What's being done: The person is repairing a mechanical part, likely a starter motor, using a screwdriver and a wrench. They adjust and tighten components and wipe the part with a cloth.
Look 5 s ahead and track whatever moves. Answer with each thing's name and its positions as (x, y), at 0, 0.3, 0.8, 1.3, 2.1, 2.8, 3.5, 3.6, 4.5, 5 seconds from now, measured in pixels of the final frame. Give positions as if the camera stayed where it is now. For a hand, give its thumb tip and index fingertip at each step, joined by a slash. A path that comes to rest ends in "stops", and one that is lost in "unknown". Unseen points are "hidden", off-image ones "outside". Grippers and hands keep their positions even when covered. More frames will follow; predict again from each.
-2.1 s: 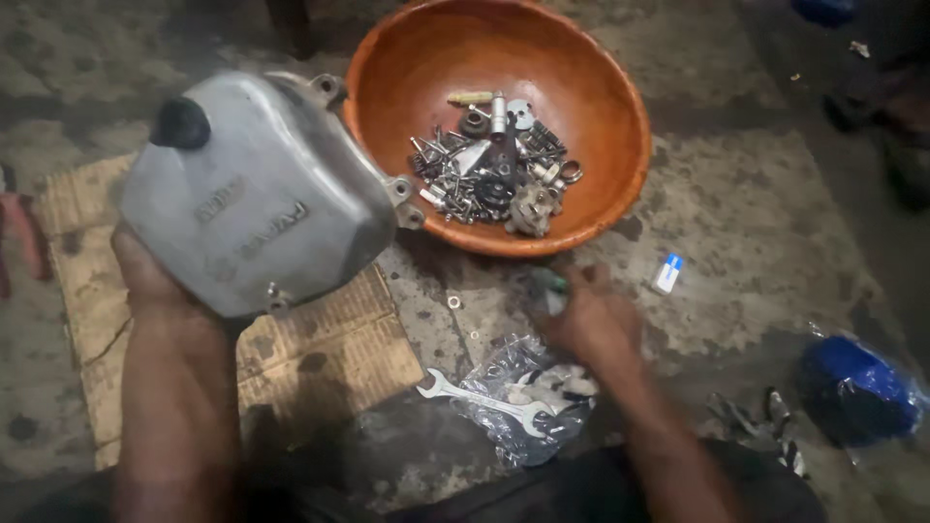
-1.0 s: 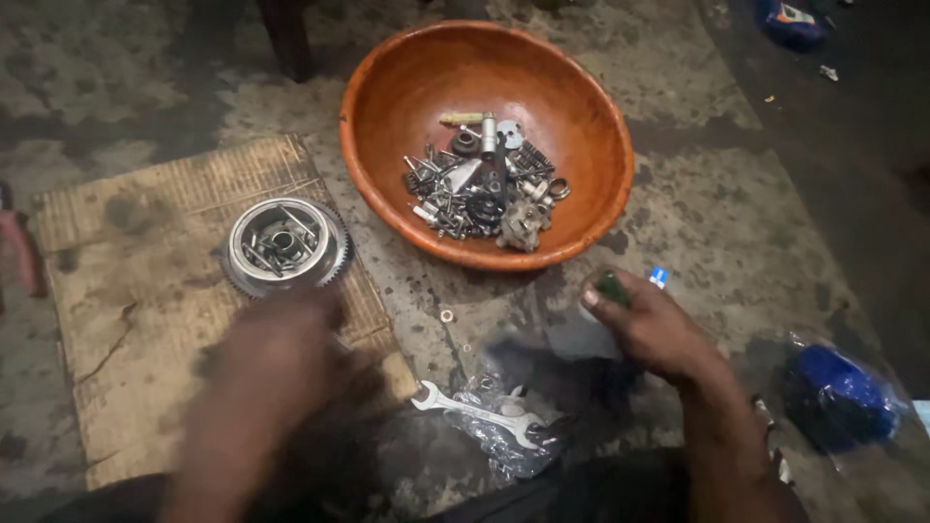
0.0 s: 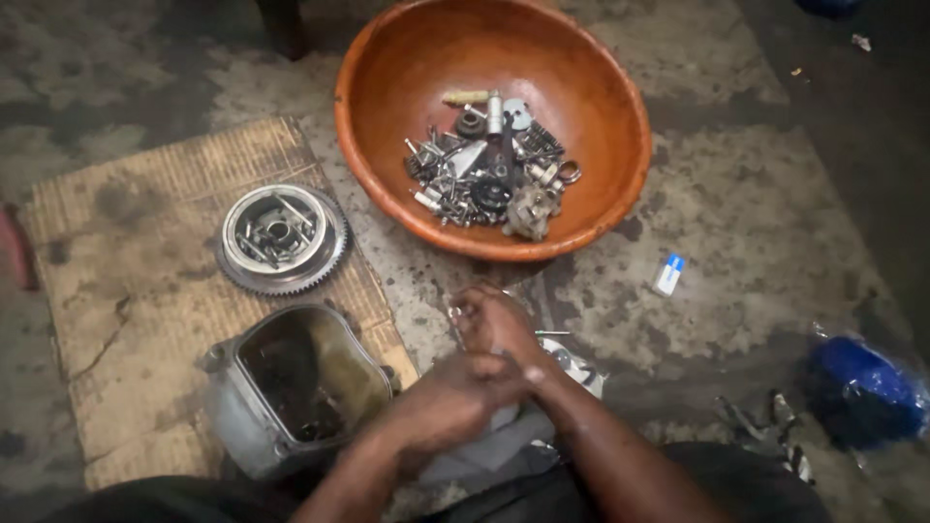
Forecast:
grey striped cloth: (487, 443) (434, 418) (463, 374) (454, 379) (456, 368) (265, 326) (451, 359) (451, 367) (342, 332) (461, 355)
small metal nut: (455, 311) (470, 315) (505, 323) (499, 326) hidden hidden hidden hidden hidden hidden
left hand: (528, 390)/(512, 400) (419, 349)/(419, 362) (457, 314)/(458, 299) (432, 304)/(446, 308) (435, 299)/(436, 292) (198, 314)/(216, 279) (442, 304)/(437, 290) (464, 310)/(462, 296) (272, 266)/(317, 235) (465, 288)/(463, 269)
right hand: (462, 326)/(458, 301) (486, 303)/(492, 298) (467, 320)/(455, 309) (462, 322)/(457, 313) (481, 293)/(467, 291) (489, 333)/(483, 325) (465, 306)/(461, 299) (460, 311)/(452, 309) (463, 331)/(460, 308) (460, 291)/(451, 281)

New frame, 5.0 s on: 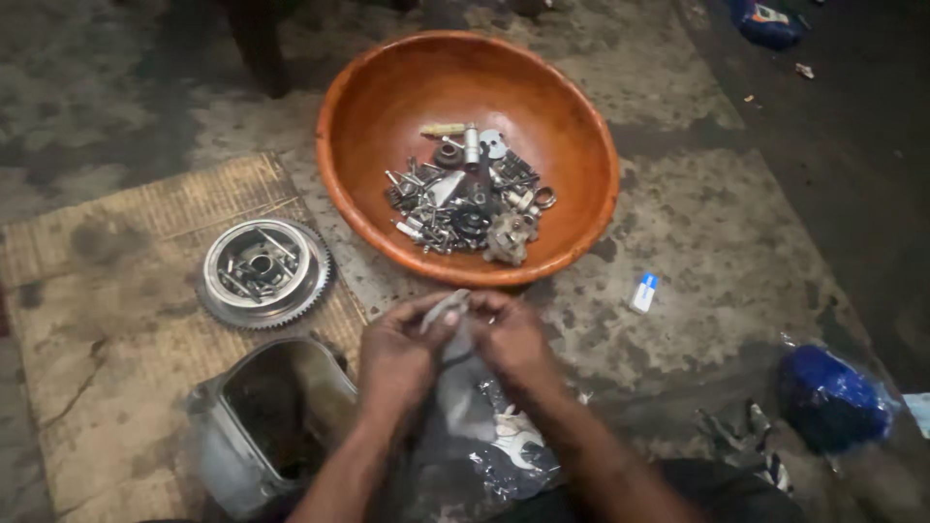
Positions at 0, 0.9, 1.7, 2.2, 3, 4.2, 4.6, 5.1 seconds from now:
grey metal engine cover: (269, 421) (269, 421) (305, 404) (438, 334) (428, 303) (455, 315) (459, 312) (510, 392)
grey striped cloth: (458, 378) (453, 372) (540, 357) (601, 324) (569, 233) (603, 268) (596, 289) (568, 305)
left hand: (461, 313)/(458, 294) (426, 293)/(446, 290) (327, 447)/(324, 419) (354, 286)/(381, 344) (242, 281)/(317, 294) (351, 278)/(374, 324) (324, 278)/(384, 277) (478, 331)/(466, 362)
right hand: (456, 315)/(446, 305) (512, 249)/(501, 241) (583, 260)/(560, 261) (491, 320)/(489, 299) (559, 291)/(529, 291) (580, 309)/(558, 316) (577, 289)/(559, 301) (562, 335)/(569, 314)

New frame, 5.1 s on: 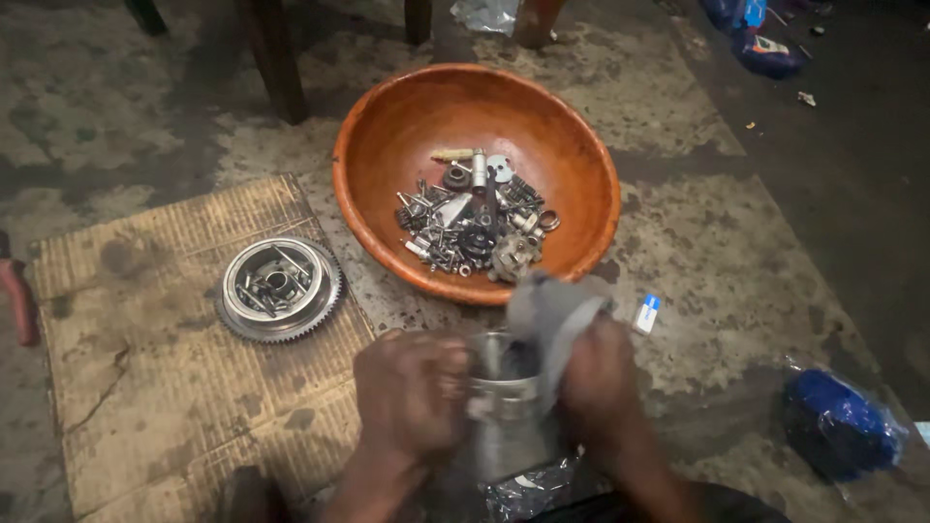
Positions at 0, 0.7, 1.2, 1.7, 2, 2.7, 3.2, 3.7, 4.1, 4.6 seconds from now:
grey metal engine cover: (501, 407) (468, 403) (448, 355) (418, 372) (357, 344) (414, 365) (454, 374) (455, 369) (452, 375) (446, 392)
grey striped cloth: (552, 323) (513, 307) (574, 307) (533, 320) (447, 518) stops
green-handled screwdriver: (497, 378) (497, 378) (497, 378) (497, 378) (497, 378) (468, 371) (495, 330) (504, 337) (513, 351) (495, 367)
left hand: (469, 347)/(459, 377) (382, 325)/(419, 368) (287, 316)/(353, 310) (309, 313)/(343, 334) (302, 294)/(302, 318) (393, 353)/(382, 337) (438, 343)/(418, 357) (448, 338)/(425, 351) (446, 341)/(425, 353) (439, 365)/(424, 340)
right hand: (555, 353)/(563, 333) (529, 326)/(505, 293) (575, 327)/(580, 311) (551, 289)/(539, 304) (518, 402)/(516, 370) (484, 381)/(466, 351) (500, 333)/(491, 316) (500, 348)/(489, 328) (500, 340)/(496, 324) (486, 364)/(474, 344)

